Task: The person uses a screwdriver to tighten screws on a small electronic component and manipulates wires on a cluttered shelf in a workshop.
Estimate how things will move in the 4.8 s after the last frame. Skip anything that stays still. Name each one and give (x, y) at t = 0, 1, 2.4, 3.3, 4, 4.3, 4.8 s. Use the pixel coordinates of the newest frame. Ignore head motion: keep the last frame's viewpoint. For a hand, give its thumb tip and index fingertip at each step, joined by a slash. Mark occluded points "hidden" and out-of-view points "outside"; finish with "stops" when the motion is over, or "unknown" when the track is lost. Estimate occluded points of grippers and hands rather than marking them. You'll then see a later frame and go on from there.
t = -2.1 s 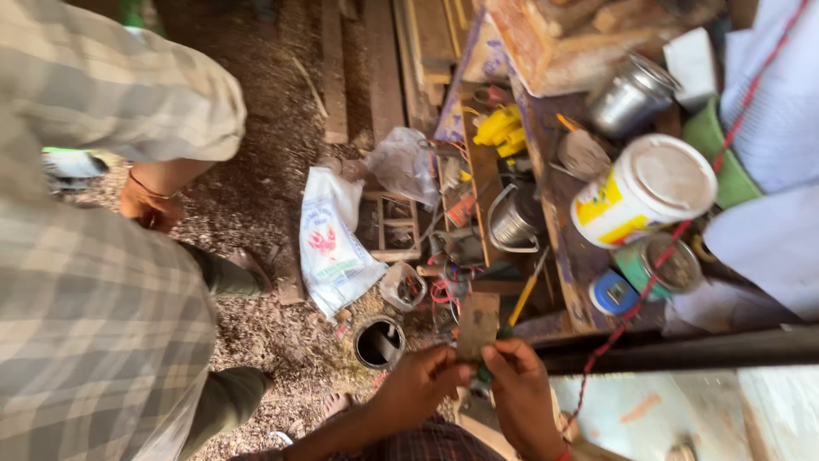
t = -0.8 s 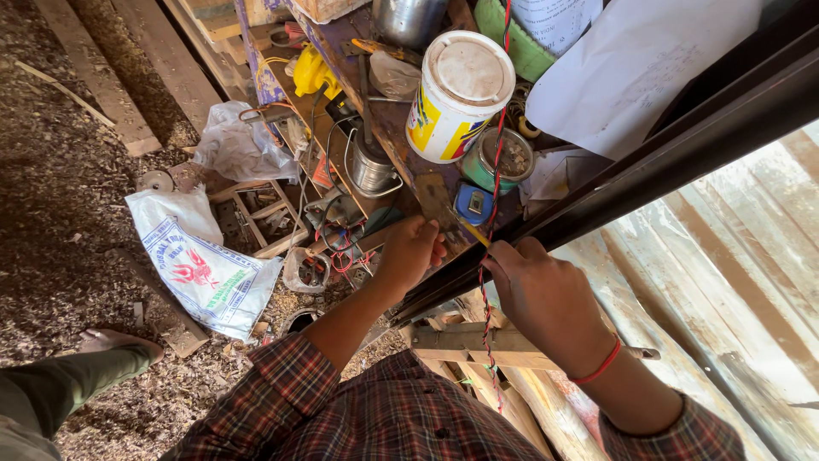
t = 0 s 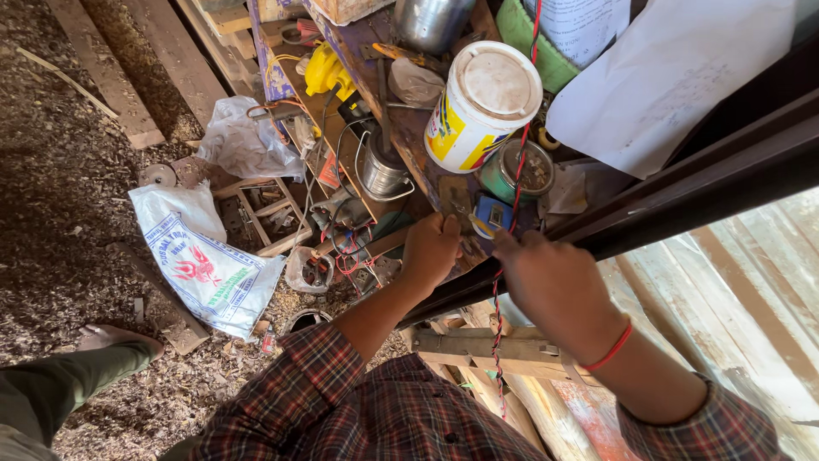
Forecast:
flat brown rectangular metal plate: (454, 199) (459, 206) (437, 212) (340, 254) (292, 304) (290, 325) (295, 324)
screwdriver with yellow shaft and green handle: (489, 236) (485, 245) (492, 242) (571, 128) hidden hidden hidden
left hand: (456, 217)/(459, 241) (459, 224)/(461, 250) (436, 236)/(438, 256) (359, 283)/(366, 289) (309, 330)/(316, 336) (304, 350)/(315, 357) (312, 347)/(320, 357)
right hand: (509, 258)/(503, 240) (513, 293)/(500, 251) (500, 271)/(505, 235) (547, 150)/(561, 129) (486, 159)/(495, 137) (469, 169)/(466, 153) (472, 168)/(477, 150)

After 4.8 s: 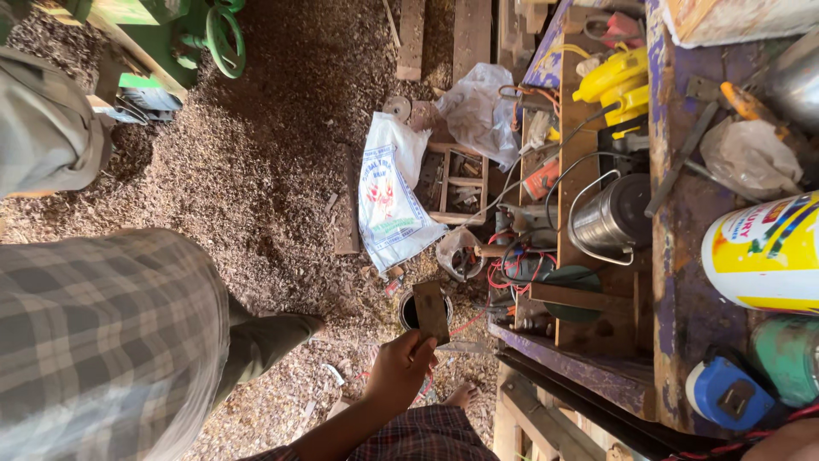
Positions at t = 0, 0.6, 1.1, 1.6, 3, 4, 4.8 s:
flat brown rectangular metal plate: (431, 312) (442, 316) (666, 348) (680, 325) (673, 309) stops
screwdriver with yellow shaft and green handle: hidden outside outside (733, 459) (691, 399) (699, 393) (697, 388)
left hand: (432, 343)/(431, 356) (441, 348)/(436, 364) (648, 356)/(619, 375) (660, 341)/(635, 365) (663, 332)/(651, 359) stops
right hand: (786, 343)/(804, 322) outside outside outside (686, 434)/(693, 417) (686, 428)/(694, 408) (689, 425)/(695, 405)

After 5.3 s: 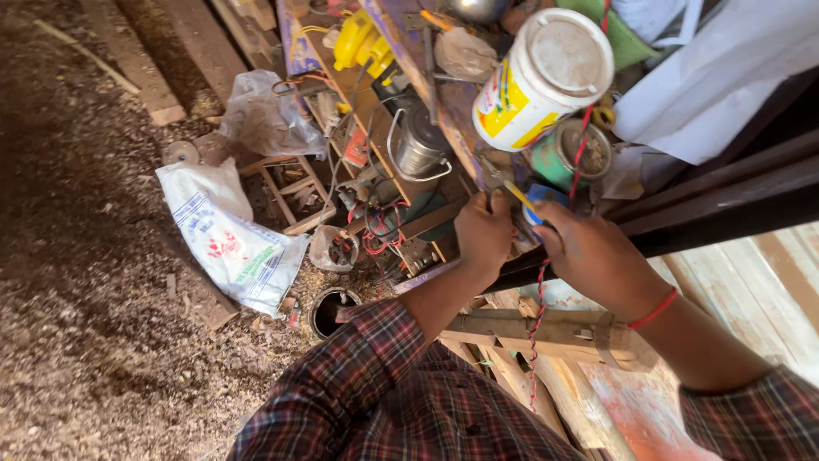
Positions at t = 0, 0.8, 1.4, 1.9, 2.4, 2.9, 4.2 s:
screwdriver with yellow shaft and green handle: (529, 204) (524, 200) (519, 187) (527, 208) (525, 202) (549, 232) (518, 196)
right hand: (538, 231)/(534, 210) (534, 227)/(537, 214) (523, 212)/(532, 203) (535, 234)/(535, 218) (530, 226)/(534, 214) (557, 252)/(563, 238) (548, 242)/(532, 193)

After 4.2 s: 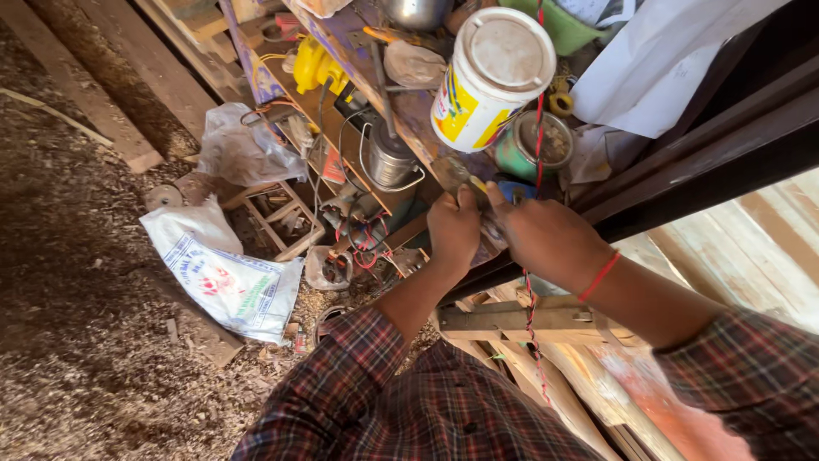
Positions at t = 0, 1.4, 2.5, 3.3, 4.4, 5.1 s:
screwdriver with yellow shaft and green handle: (484, 188) (483, 192) (475, 187) (472, 180) (467, 170) (528, 235)
left hand: (465, 185)/(467, 215) (463, 181)/(465, 207) (462, 183)/(467, 213) (461, 180)/(464, 207) (460, 177)/(462, 207) (465, 195)/(456, 183)
right hand: (519, 229)/(497, 183) (521, 230)/(500, 187) (512, 231)/(494, 183) (505, 213)/(491, 183) (495, 208)/(484, 166) (539, 270)/(543, 248)

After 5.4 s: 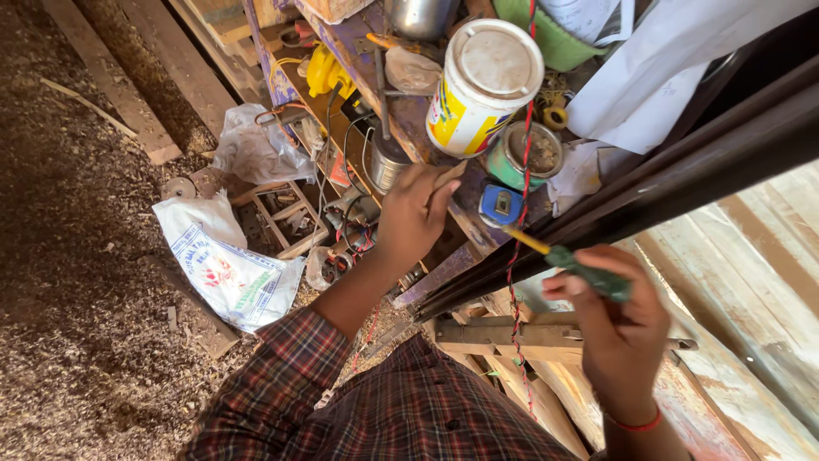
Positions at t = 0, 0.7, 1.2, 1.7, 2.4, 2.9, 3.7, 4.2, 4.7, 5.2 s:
flat brown rectangular metal plate: (450, 174) (464, 153) (459, 151) (458, 151) (463, 164) (479, 120) (415, 169) (454, 176) (479, 160) (445, 173)
screwdriver with yellow shaft and green handle: (543, 248) (536, 146) (531, 119) (527, 124) (495, 172) (489, 275) hidden hidden (561, 231) (508, 267)
left hand: (455, 184)/(454, 170) (461, 165)/(452, 161) (455, 164)/(446, 161) (453, 165)/(446, 160) (451, 175)/(451, 164) (473, 144)/(469, 131) (428, 161)/(409, 184) (445, 185)/(427, 172) (472, 176)/(466, 168) (445, 179)/(445, 186)
right hand: (577, 282)/(581, 259) (639, 63)/(594, 118) (669, 35)/(598, 90) (670, 61)/(598, 100) (582, 83)/(548, 140) (489, 238)/(496, 228) (415, 239)/(408, 232) (449, 255)/(432, 246) (486, 264)/(453, 245) (541, 321)/(500, 281)

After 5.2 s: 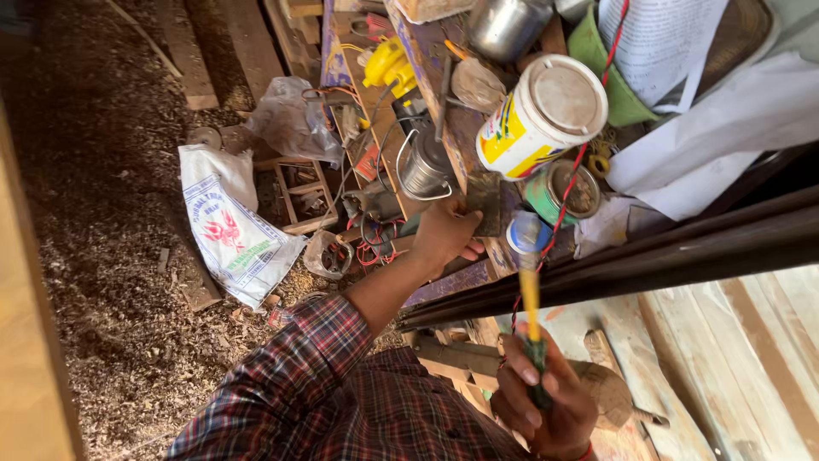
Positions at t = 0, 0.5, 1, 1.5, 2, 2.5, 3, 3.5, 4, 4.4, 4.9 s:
screwdriver with yellow shaft and green handle: (531, 314) (528, 250) (510, 251) (496, 233) (492, 226) (484, 212) (491, 228) (490, 220) (500, 240) (500, 242) (497, 220)
left hand: (481, 211)/(479, 217) (488, 219)/(477, 233) (483, 223)/(476, 226) (484, 226)/(478, 230) (482, 220)/(479, 218) (482, 221)/(483, 227) (481, 225)/(479, 227) (482, 225)/(478, 227) (482, 226)/(476, 228) (481, 230)/(481, 234) (482, 215)/(474, 221)
right hand: (551, 375)/(519, 325) (531, 280)/(532, 243) (521, 284)/(518, 253) (508, 271)/(503, 241) (507, 266)/(499, 236) (501, 261)/(496, 220) (508, 270)/(497, 239) (511, 268)/(504, 224) (519, 277)/(507, 238) (521, 287)/(509, 246) (517, 276)/(511, 230)

